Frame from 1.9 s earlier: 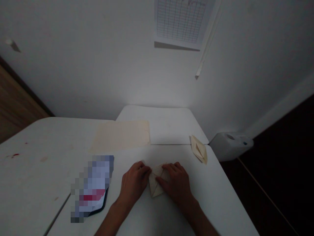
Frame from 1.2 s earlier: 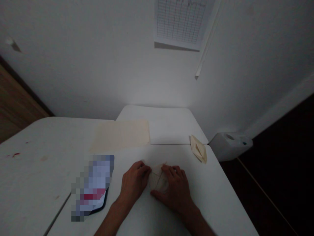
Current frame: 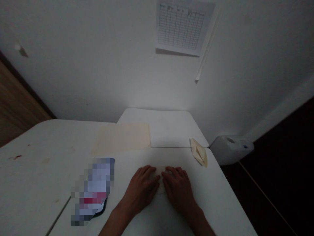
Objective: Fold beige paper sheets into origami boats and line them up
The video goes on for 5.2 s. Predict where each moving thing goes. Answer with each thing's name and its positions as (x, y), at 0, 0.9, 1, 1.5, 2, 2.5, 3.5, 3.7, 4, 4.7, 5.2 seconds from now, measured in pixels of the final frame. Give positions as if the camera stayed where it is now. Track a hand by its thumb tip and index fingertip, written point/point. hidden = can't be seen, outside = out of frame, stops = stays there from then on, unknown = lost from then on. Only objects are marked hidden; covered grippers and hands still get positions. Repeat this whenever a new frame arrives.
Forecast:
folded beige origami paper: (161, 181) (162, 179) (163, 179) (161, 179) (158, 179) (161, 179) (160, 177) (160, 177) (160, 177) (161, 169) (158, 171)
left hand: (155, 183)/(160, 178) (150, 181)/(160, 177) (150, 181)/(160, 177) (150, 181)/(160, 178) (139, 177)/(144, 178) (151, 182)/(162, 176) (152, 182)/(161, 176) (153, 179)/(159, 174) (153, 177)/(159, 171) (145, 174)/(152, 170) (147, 175)/(154, 176)
right hand: (166, 180)/(161, 175) (173, 176)/(170, 173) (175, 174)/(173, 172) (167, 181)/(163, 179) (169, 179)/(167, 179) (167, 177)/(167, 180) (165, 175)/(162, 160) (166, 172)/(165, 163) (166, 173)/(166, 167) (171, 173)/(168, 176) (169, 178)/(163, 179)

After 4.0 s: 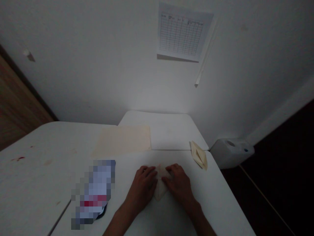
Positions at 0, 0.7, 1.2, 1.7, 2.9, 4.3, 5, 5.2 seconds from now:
folded beige origami paper: (160, 180) (161, 171) (159, 174) (161, 177) (159, 182) (163, 182) stops
left hand: (154, 179)/(159, 174) (145, 177)/(153, 172) (147, 178)/(154, 179) (153, 182)/(159, 180) (149, 174)/(153, 175) (157, 192)/(163, 187) (159, 192)/(167, 186) (159, 191)/(167, 187)
right hand: (167, 176)/(166, 170) (172, 176)/(168, 179) (169, 181)/(164, 182) (169, 174)/(165, 172) (170, 175)/(169, 177) (168, 180)/(166, 176) (167, 182)/(164, 181) (167, 181)/(164, 181)

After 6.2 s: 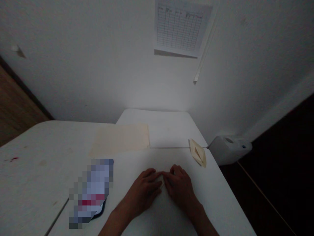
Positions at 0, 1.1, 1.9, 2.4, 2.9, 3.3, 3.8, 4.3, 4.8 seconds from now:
left hand: (158, 189)/(164, 187) (158, 190)/(164, 186) (157, 189)/(161, 175) (149, 188)/(152, 176) (147, 191)/(156, 179) (147, 191)/(160, 178) (146, 189)/(154, 175) (152, 180)/(151, 176) (155, 185)/(152, 175)
right hand: (167, 178)/(161, 173) (168, 176)/(164, 176) (167, 178)/(160, 173) (161, 183)/(160, 174) (160, 185)/(160, 173) (159, 187)/(160, 173) (172, 177)/(169, 171) (173, 176)/(171, 171) (166, 181)/(171, 171)

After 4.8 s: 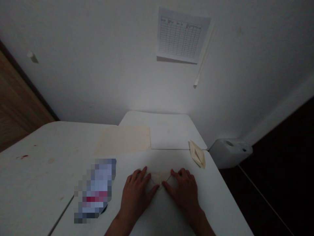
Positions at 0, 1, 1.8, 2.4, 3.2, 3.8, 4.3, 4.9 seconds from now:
folded beige origami paper: (160, 178) (160, 180) (151, 170) (152, 172) (153, 176) (154, 178) (154, 182) (155, 182)
left hand: (155, 185)/(152, 176) (151, 181)/(152, 176) (145, 168)/(143, 164) (148, 172)/(150, 168) (150, 176)/(151, 169) (150, 180)/(149, 166) (148, 183)/(154, 170) (147, 181)/(153, 174)
right hand: (166, 182)/(171, 172) (166, 188)/(171, 176) (160, 174)/(159, 176) (156, 183)/(157, 176) (155, 186)/(156, 175) (158, 181)/(158, 169) (162, 180)/(157, 174) (164, 179)/(159, 175)

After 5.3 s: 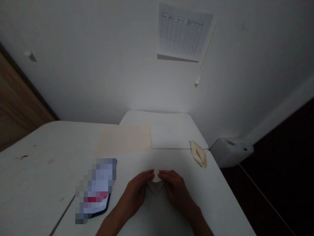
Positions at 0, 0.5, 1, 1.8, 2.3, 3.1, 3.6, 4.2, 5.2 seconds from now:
left hand: (145, 183)/(155, 175) (148, 179)/(151, 175) (149, 179)/(151, 173) (146, 184)/(158, 177) (145, 195)/(159, 183) (154, 197)/(160, 184) (154, 194)/(158, 183) (154, 193)/(160, 183) (145, 202)/(155, 189)
right hand: (167, 182)/(157, 176) (162, 180)/(157, 176) (159, 182)/(156, 178) (166, 181)/(158, 178) (166, 194)/(155, 187) (161, 189)/(158, 186) (165, 191)/(162, 186) (164, 180)/(160, 177) (162, 180)/(157, 176)

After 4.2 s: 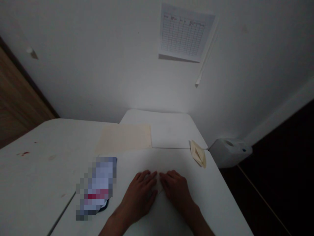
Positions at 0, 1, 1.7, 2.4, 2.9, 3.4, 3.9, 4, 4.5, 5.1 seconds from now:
left hand: (153, 191)/(159, 181) (144, 200)/(154, 187) (154, 183)/(158, 175) (155, 186)/(157, 175) (155, 194)/(157, 174) (155, 194)/(157, 174) (154, 193)/(154, 175) (154, 192)/(155, 177) (150, 204)/(157, 199) (149, 215)/(160, 203)
right hand: (164, 179)/(159, 176) (162, 179)/(156, 175) (161, 177)/(157, 175) (168, 187)/(165, 186) (165, 184)/(165, 189) (168, 179)/(167, 183) (167, 184)/(156, 173) (166, 184)/(156, 173) (159, 184)/(156, 173) (158, 184)/(156, 174)

